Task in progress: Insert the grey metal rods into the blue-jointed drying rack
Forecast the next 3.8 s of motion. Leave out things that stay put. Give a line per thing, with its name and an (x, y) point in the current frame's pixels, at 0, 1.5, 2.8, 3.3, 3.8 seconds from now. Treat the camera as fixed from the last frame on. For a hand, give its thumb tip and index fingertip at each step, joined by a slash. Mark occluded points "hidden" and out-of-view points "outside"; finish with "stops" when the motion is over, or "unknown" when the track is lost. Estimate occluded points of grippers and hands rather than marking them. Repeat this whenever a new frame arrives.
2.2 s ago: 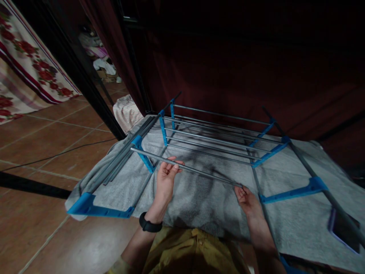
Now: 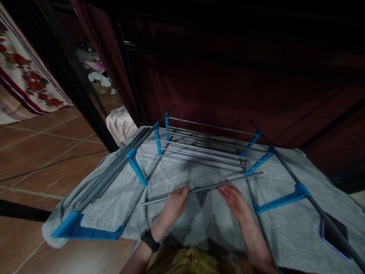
grey metal rod: (201, 189) (203, 187) (196, 190) (192, 193) (193, 193)
left hand: (182, 197)/(191, 192) (174, 187)/(177, 185) (167, 191)/(168, 189) (166, 193)/(168, 191) (168, 194)/(172, 191)
right hand: (228, 187)/(226, 182) (239, 190)/(242, 189) (244, 191)/(246, 192) (241, 198)/(244, 201) (243, 202)/(245, 205)

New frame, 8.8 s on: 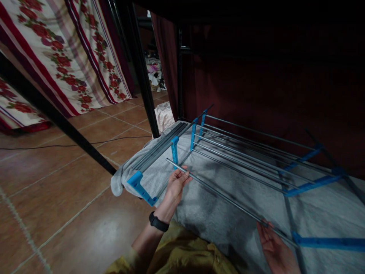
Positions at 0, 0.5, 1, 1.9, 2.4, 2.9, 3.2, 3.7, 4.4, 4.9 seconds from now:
grey metal rod: (220, 194) (219, 196) (217, 196) (218, 191) (220, 192) (226, 194) (225, 195) (229, 205) (228, 205) (223, 202)
left hand: (190, 173)/(186, 169) (187, 173)/(183, 171) (184, 176)/(179, 171) (183, 179)/(181, 173) (185, 180)/(183, 175) (180, 178)/(181, 173) (179, 178)/(181, 174) (187, 174)/(185, 174) (185, 174)/(182, 173) (193, 179)/(190, 178)
right hand: (268, 227)/(271, 226) (272, 231)/(277, 230) (277, 231)/(278, 229) (289, 228)/(292, 227) (291, 228)/(293, 230) (319, 236)/(307, 231) (312, 234)/(307, 232) (283, 241)/(285, 242) (278, 239)/(280, 238) (273, 236)/(271, 232)

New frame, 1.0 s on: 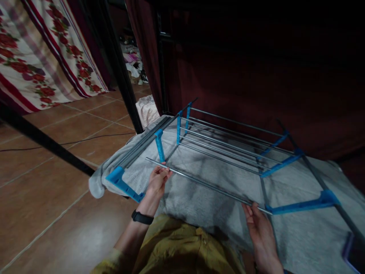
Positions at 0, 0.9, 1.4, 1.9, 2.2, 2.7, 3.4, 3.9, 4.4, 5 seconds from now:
grey metal rod: (202, 183) (204, 179) (206, 180) (211, 182) (211, 183) (214, 190) (213, 191) (209, 189) (209, 187) (198, 170)
left hand: (171, 168)/(165, 165) (170, 172)/(168, 166) (172, 173)/(169, 168) (167, 172)/(168, 167) (166, 172)/(167, 167) (173, 167)/(172, 167) (172, 167)/(169, 166) (180, 171)/(177, 170) (185, 168)/(182, 166) (198, 166)/(195, 163)
right hand: (254, 206)/(255, 205) (262, 202)/(264, 201) (264, 202)/(265, 203) (284, 205)/(275, 203) (279, 204)/(275, 204) (259, 214)/(260, 214) (255, 213)/(257, 212) (251, 211)/(250, 208) (251, 211)/(252, 208) (243, 207)/(245, 203)

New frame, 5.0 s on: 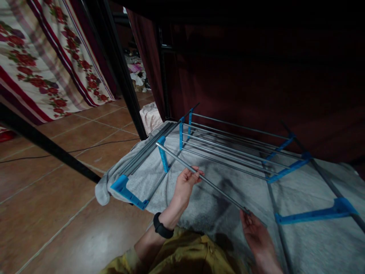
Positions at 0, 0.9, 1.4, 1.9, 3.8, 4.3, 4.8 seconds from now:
grey metal rod: (201, 177) (187, 156) (202, 150) (219, 169) (213, 188) (204, 187) (205, 191)
left hand: (200, 172)/(198, 170) (200, 167)/(200, 163) (203, 160)/(204, 152) (213, 175)/(217, 172) (166, 175)/(167, 167) (163, 170)/(153, 166) (163, 170)/(158, 169)
right hand: (250, 215)/(252, 211) (217, 209)/(217, 205) (224, 207)/(222, 203) (241, 190)/(240, 186) unknown

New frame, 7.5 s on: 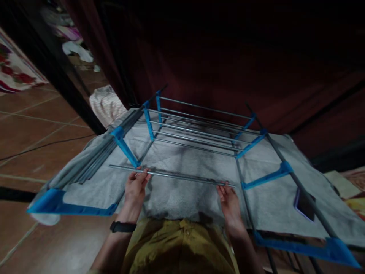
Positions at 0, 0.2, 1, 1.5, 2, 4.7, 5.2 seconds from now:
grey metal rod: (174, 177) (170, 174) (171, 173) (181, 176) (187, 183) (184, 180) (184, 180)
left hand: (148, 172)/(141, 170) (152, 172)/(147, 170) (154, 173)/(149, 172) (164, 173)/(158, 173) (174, 178)/(167, 181) (177, 184)/(186, 179) (176, 185)/(186, 179)
right hand: (225, 186)/(227, 187) (224, 184)/(225, 186) (227, 183)/(227, 182) (229, 185)/(229, 185) (215, 194)/(216, 190) unknown

